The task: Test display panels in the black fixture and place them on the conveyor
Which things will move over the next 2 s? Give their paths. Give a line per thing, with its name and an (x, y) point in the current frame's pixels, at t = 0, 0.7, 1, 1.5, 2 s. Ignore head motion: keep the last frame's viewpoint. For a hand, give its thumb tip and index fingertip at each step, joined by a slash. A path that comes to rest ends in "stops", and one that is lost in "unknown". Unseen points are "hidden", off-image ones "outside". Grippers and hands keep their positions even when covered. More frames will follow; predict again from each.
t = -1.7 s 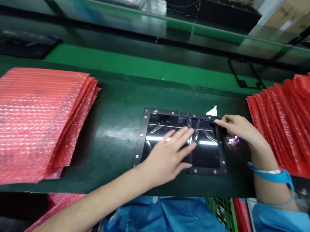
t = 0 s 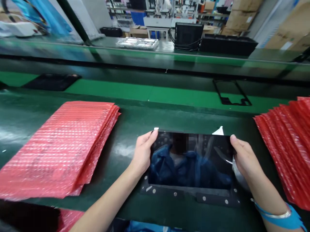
black display panel: (191, 160) (181, 141) (180, 138) (194, 124) (144, 80)
left hand: (162, 130)/(159, 140) (147, 120)/(147, 128) (145, 118)/(146, 127) (167, 138)/(165, 142) (127, 121)/(144, 120)

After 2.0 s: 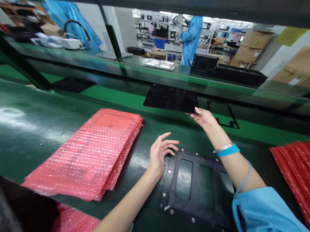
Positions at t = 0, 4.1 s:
black display panel: (171, 99) (144, 111)
left hand: (163, 135)/(170, 135) (139, 192)/(124, 180)
right hand: (192, 105)/(193, 109) (227, 210)/(222, 207)

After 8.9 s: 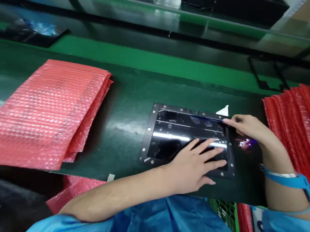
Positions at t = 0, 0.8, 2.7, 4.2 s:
black display panel: (188, 138) (209, 144) (186, 114) (121, 31)
left hand: (212, 179)/(220, 161) (202, 127)/(198, 113) (141, 87)/(141, 100) (133, 93)/(148, 94)

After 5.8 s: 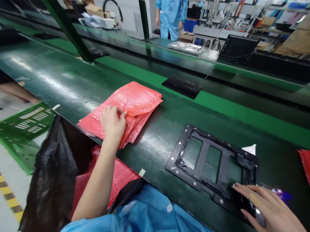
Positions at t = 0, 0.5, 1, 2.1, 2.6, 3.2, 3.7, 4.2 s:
black display panel: hidden (126, 107) (126, 107) (108, 102) (94, 140) (88, 144) (181, 154) (183, 143)
red bubble wrap sheet: (121, 110) (117, 135) (110, 181) (110, 181) (110, 181) hidden hidden hidden
red bubble wrap sheet: hidden (121, 114) (121, 114) (108, 98) (108, 143) (109, 169) stops
right hand: (247, 203)/(234, 189) (246, 207)/(235, 191) (245, 206)/(235, 189) (233, 189)/(227, 180) (226, 183)/(218, 176) (219, 183)/(212, 179) (218, 161)/(215, 158) (263, 173)/(260, 176)

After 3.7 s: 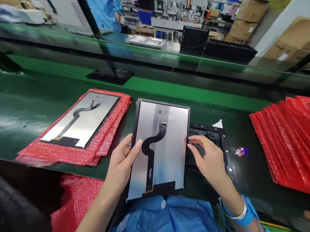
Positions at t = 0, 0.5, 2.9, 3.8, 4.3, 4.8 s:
black display panel: (159, 150) (156, 139) (208, 155) (203, 151) (197, 149) (190, 148)
left hand: (148, 143)/(142, 138) (146, 130)/(142, 122) (170, 153)/(167, 127) (169, 153)/(171, 137) (167, 153)/(170, 136) (221, 185)/(225, 168)
right hand: (192, 144)/(189, 142) (227, 142)/(226, 145) (230, 147)/(231, 143) (221, 140)/(229, 145) unknown

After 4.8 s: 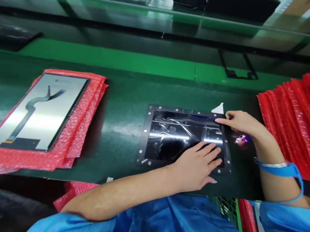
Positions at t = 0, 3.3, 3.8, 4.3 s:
black display panel: (184, 139) (110, 35) (99, 44) (99, 44)
thin black plastic frame: (237, 65) (237, 65) (237, 65) (183, 59)
left hand: (217, 182)/(222, 162) (116, 93)/(139, 97) (163, 119)/(163, 108) (152, 106)/(160, 105)
right hand: (213, 118)/(229, 124) (167, 58)/(182, 68) (161, 64)/(167, 62) (185, 74)/(187, 66)

